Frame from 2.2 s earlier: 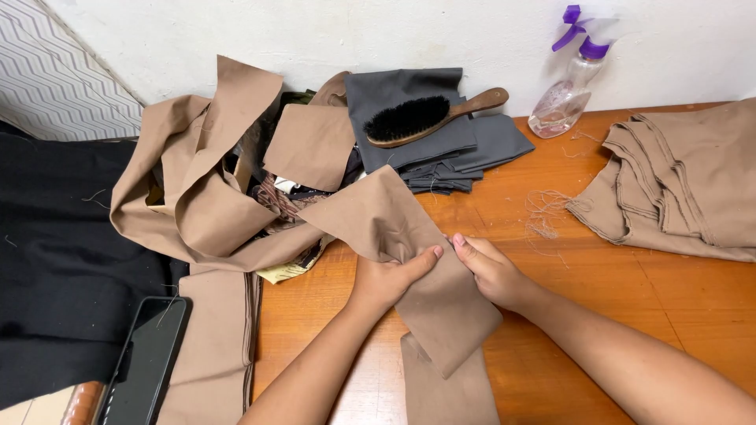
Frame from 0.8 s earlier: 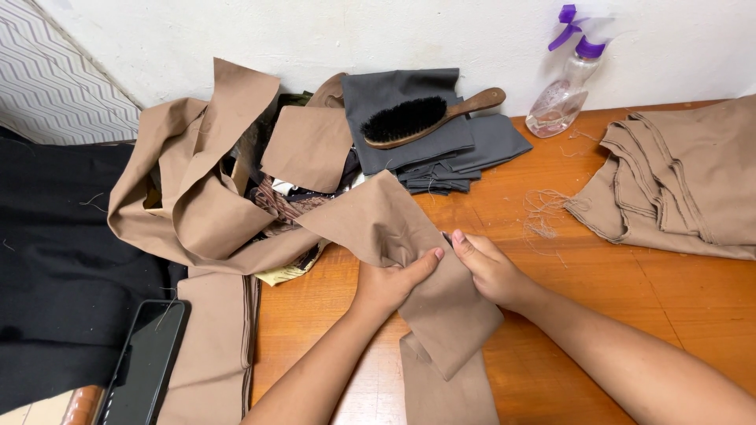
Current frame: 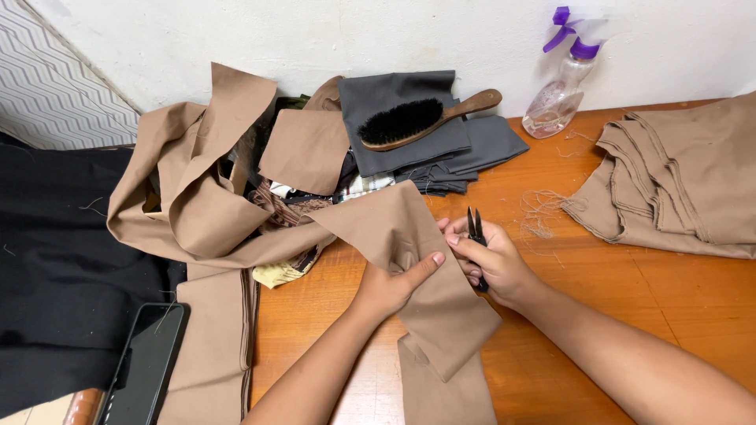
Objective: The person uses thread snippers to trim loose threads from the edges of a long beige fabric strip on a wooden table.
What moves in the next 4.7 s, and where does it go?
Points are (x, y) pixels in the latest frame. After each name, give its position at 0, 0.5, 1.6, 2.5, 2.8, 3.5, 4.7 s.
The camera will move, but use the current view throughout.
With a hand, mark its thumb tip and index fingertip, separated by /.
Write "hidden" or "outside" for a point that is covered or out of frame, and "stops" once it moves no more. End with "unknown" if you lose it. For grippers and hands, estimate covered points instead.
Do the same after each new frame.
long beige fabric strip: (416, 253) (418, 255) (415, 247) (411, 245) (405, 243) (404, 239) (411, 245)
black thread snippers: (477, 246) (482, 239) (479, 245) (469, 253) (469, 252) (459, 261) (460, 273)
left hand: (456, 253)/(439, 227) (456, 258)/(441, 226) (373, 223)/(380, 190) (419, 247)/(384, 190) (429, 253)/(408, 230) (408, 229)/(341, 177) (372, 239)/(337, 207)
right hand: (447, 234)/(443, 233) (459, 223)/(454, 222) (453, 243)/(451, 242) (443, 258)/(443, 253) (441, 256)/(440, 252) (455, 240)/(435, 250) (457, 245)/(432, 273)

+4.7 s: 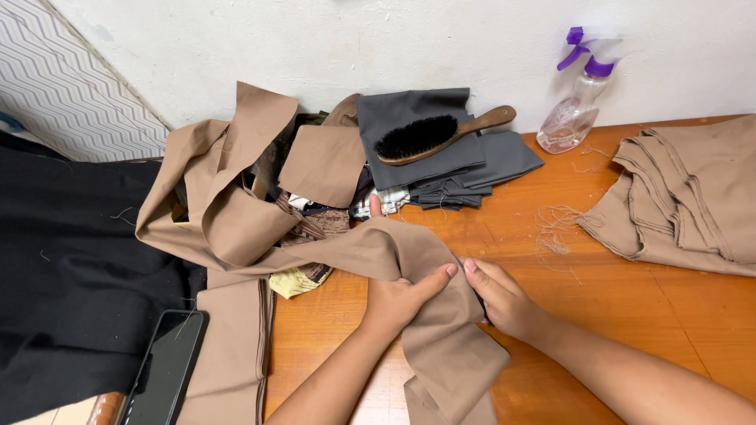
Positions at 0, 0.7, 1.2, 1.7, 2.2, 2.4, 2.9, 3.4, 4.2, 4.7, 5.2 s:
long beige fabric strip: (425, 260) (424, 261) (427, 260) (427, 259) (427, 256) (422, 253) (430, 262) (431, 263) (430, 260) (422, 272) (404, 283)
black thread snippers: (475, 289) (474, 288) (475, 288) (475, 285) (474, 282) (475, 283) (476, 285) (476, 287) (478, 279) (484, 270) (477, 296)
left hand: (385, 253)/(352, 221) (385, 262)/(351, 227) (383, 267)/(349, 229) (387, 270)/(354, 231) (391, 269)/(357, 228) (439, 257)/(382, 190) (452, 272)/(391, 198) (455, 276)/(392, 198) (449, 251)/(407, 206) (360, 215)/(383, 207) (323, 246)/(367, 194)
right hand: (472, 261)/(446, 288) (465, 256)/(442, 282) (473, 256)/(450, 286) (474, 257)/(451, 287) (474, 253)/(450, 285) (471, 249)/(452, 284) (475, 254)/(457, 279) (476, 255)/(466, 282) (480, 242)/(464, 279) (465, 261)/(463, 262) (454, 309)/(474, 305)

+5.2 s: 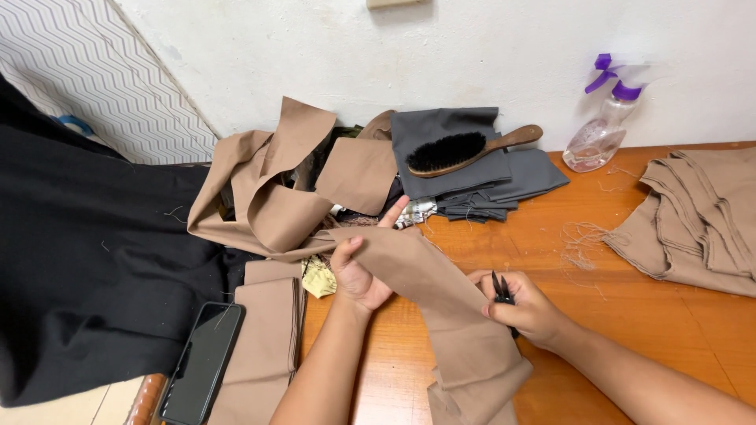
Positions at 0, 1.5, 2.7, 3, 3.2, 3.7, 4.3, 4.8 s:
long beige fabric strip: (435, 283) (447, 286) (456, 293) (458, 301) (460, 300) (461, 302) stops
left hand: (361, 244)/(402, 199) (425, 258)/(422, 239) (465, 264)/(472, 248) (474, 276)/(454, 290) (469, 274)/(478, 266) (477, 279)/(479, 261) stops
right hand: (481, 311)/(502, 308) (483, 303)/(504, 308) (481, 296)/(497, 302) (482, 295)/(499, 303) (507, 280)/(479, 272) (494, 274)/(467, 298) (494, 281)/(479, 268) (492, 271)/(467, 264)

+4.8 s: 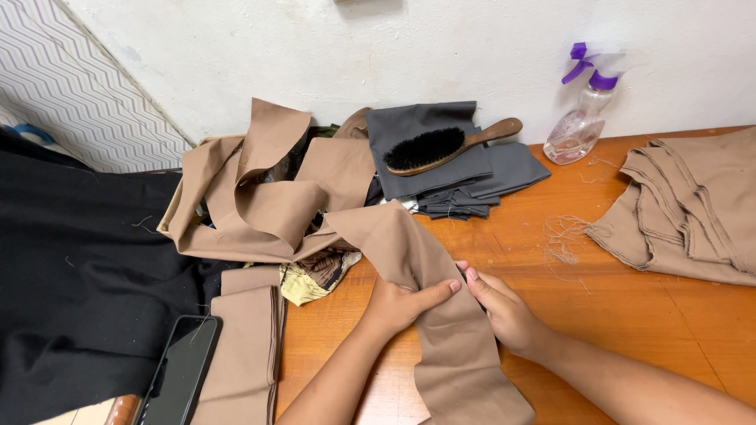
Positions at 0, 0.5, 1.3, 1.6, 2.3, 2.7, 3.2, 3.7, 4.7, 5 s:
black thread snippers: hidden (477, 297) hidden hidden hidden hidden hidden (465, 276) (477, 297) (478, 296)
left hand: (458, 284)/(459, 261) (448, 275)/(444, 252) (446, 273)/(431, 261) (447, 273)/(429, 263) (446, 273)/(431, 264) (450, 278)/(437, 267) (459, 290)/(452, 278) (462, 290)/(454, 271) (453, 285)/(443, 251) (466, 300)/(454, 274)
right hand: (473, 271)/(448, 264) (472, 274)/(436, 274) (468, 273)/(443, 301) (467, 274)/(460, 307) (464, 271)/(455, 306) (465, 273)/(442, 303) (465, 272)/(471, 305) (468, 265)/(474, 302) (465, 270)/(435, 282) (466, 263)/(438, 279)

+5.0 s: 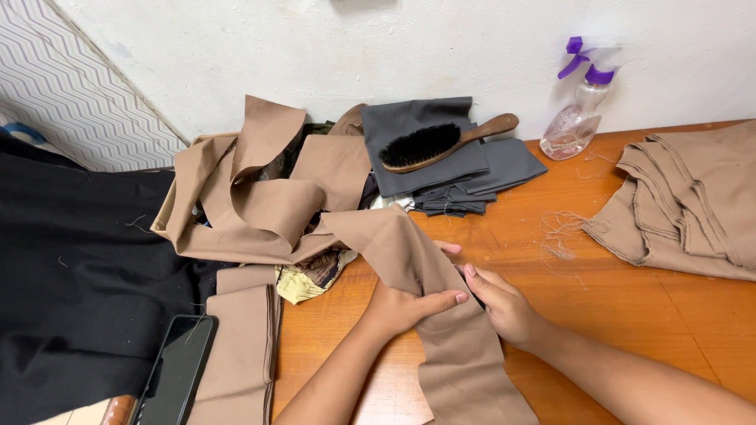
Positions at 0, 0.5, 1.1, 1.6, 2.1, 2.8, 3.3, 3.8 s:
long beige fabric strip: (449, 319) (451, 321) (451, 321) (451, 320) (441, 304) (434, 298) (412, 295) (428, 384)
black thread snippers: (474, 293) hidden hidden hidden (476, 278) (479, 275) (476, 301) (475, 406)
left hand: (461, 297)/(450, 271) (468, 305)/(460, 261) (469, 303)/(459, 257) (470, 303)/(460, 258) (452, 264)/(436, 241) (374, 240)/(386, 227) (320, 233)/(285, 202) (402, 327)/(338, 277)
right hand: (462, 260)/(433, 277) (467, 257)/(440, 285) (467, 262)/(435, 281) (471, 266)/(450, 290) (458, 272)/(457, 286) (456, 280)/(450, 276) (457, 326)/(450, 306) outside/(483, 424)

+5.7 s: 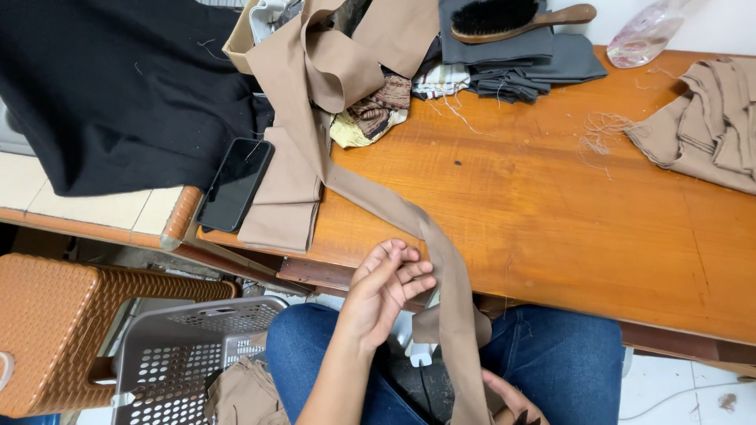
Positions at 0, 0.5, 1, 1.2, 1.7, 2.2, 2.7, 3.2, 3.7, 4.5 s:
long beige fabric strip: (443, 260) (426, 260) (414, 269) (410, 264) (428, 246) (428, 265) (418, 255) (429, 259) (429, 268) (424, 279)
black thread snippers: (526, 419) (525, 414) (525, 408) (526, 405) (540, 407) (537, 403) (534, 383) (513, 365) (516, 378) (502, 399)
left hand: (399, 252)/(402, 249) (376, 213)/(404, 189) (377, 226)/(403, 203) (376, 221)/(379, 219) (390, 202)/(374, 191) (383, 230)/(393, 211) (393, 215)/(371, 158) (355, 251)/(359, 264) (463, 358)/(451, 349) (477, 366)/(465, 341)

